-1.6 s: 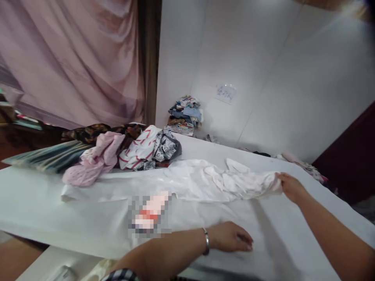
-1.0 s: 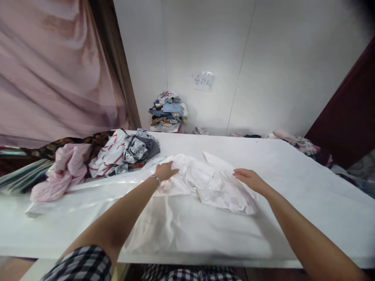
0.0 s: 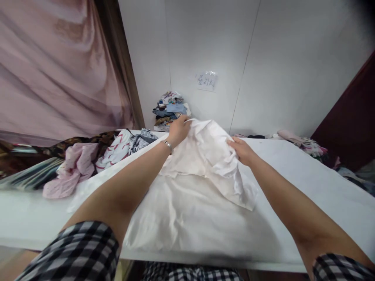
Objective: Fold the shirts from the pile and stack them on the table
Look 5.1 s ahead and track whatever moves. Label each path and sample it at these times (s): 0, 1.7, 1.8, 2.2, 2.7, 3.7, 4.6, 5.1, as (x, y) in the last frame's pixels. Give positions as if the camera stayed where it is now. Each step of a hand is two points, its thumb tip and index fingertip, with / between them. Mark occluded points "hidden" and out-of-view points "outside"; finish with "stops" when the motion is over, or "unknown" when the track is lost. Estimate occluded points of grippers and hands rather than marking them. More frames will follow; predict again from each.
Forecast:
white satin shirt: (205, 160) (231, 174) (231, 175) (229, 173) (223, 185) (224, 179) (228, 179) (231, 180)
left hand: (190, 121)/(190, 122) (216, 185)/(218, 177) (208, 183)/(209, 175) (192, 176)/(191, 177) (181, 180)/(178, 172) (185, 146)/(182, 149) (187, 163)/(190, 166) (185, 161)/(188, 163)

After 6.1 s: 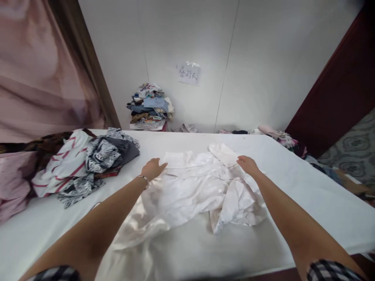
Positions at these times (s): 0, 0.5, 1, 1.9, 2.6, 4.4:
white satin shirt: (199, 187) (196, 186) (192, 182) (192, 183) (193, 185) (196, 194)
left hand: (166, 163)/(160, 161) (165, 153)/(164, 154) (155, 162)/(150, 158) (161, 224)/(163, 208) (157, 228)/(161, 216) (145, 189)/(149, 190)
right hand: (238, 162)/(237, 159) (233, 150)/(233, 152) (241, 158)/(242, 156) (271, 200)/(266, 197) (268, 191)/(266, 183) (271, 202)/(264, 193)

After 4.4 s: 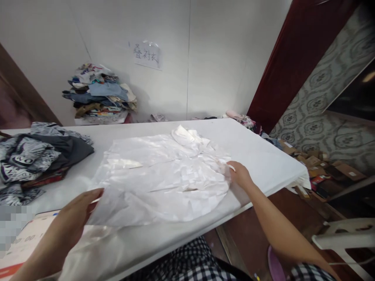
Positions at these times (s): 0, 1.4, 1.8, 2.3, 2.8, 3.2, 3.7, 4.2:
white satin shirt: (164, 178) (163, 178) (164, 177) (157, 182) (165, 176) (167, 172) (169, 159) (164, 158)
left hand: (99, 185)/(107, 186) (115, 225)/(113, 209) (99, 216)/(99, 220) (109, 146)/(108, 142) (141, 206)/(144, 191) (106, 239)/(120, 228) (100, 177)/(106, 177) (113, 163)/(112, 160)
right hand: (231, 169)/(225, 165) (195, 216)/(181, 209) (198, 202)/(188, 202) (175, 207)/(178, 172) (234, 158)/(218, 162) (266, 162)/(255, 145) unknown

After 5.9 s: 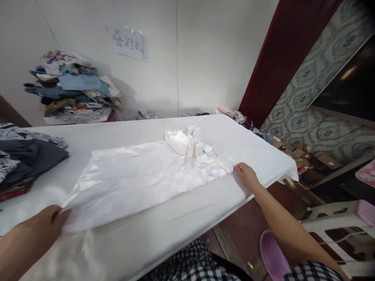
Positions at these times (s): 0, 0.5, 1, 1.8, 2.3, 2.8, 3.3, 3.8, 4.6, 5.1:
right hand: (238, 167)/(235, 170) (235, 163)/(235, 164) (224, 165)/(225, 170) (205, 152)/(204, 155) (202, 140)/(205, 140) (199, 126)/(200, 130) (175, 155)/(171, 155) (196, 170)/(193, 164) (201, 173)/(198, 171) (201, 176)/(196, 172)

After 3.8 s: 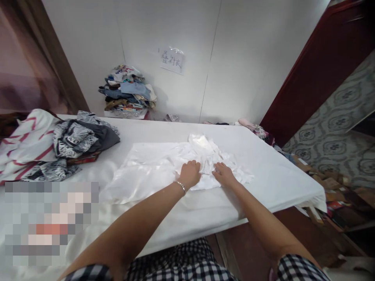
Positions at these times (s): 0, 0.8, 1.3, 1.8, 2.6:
white satin shirt: (179, 170) (186, 170) stops
left hand: (200, 173)/(200, 168) (148, 179)/(147, 172) (137, 159)/(133, 162) (138, 182)/(138, 173) (134, 175)/(134, 178)
right hand: (214, 172)/(212, 166) (219, 175)/(215, 174) (219, 178)/(214, 174) (214, 183)/(211, 181) (218, 176)/(218, 171)

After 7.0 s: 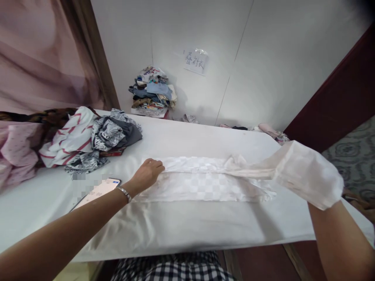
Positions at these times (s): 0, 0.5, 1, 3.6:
left hand: (158, 170)/(164, 172) (155, 175)/(161, 177) (180, 175)/(180, 171) (150, 158)/(147, 159)

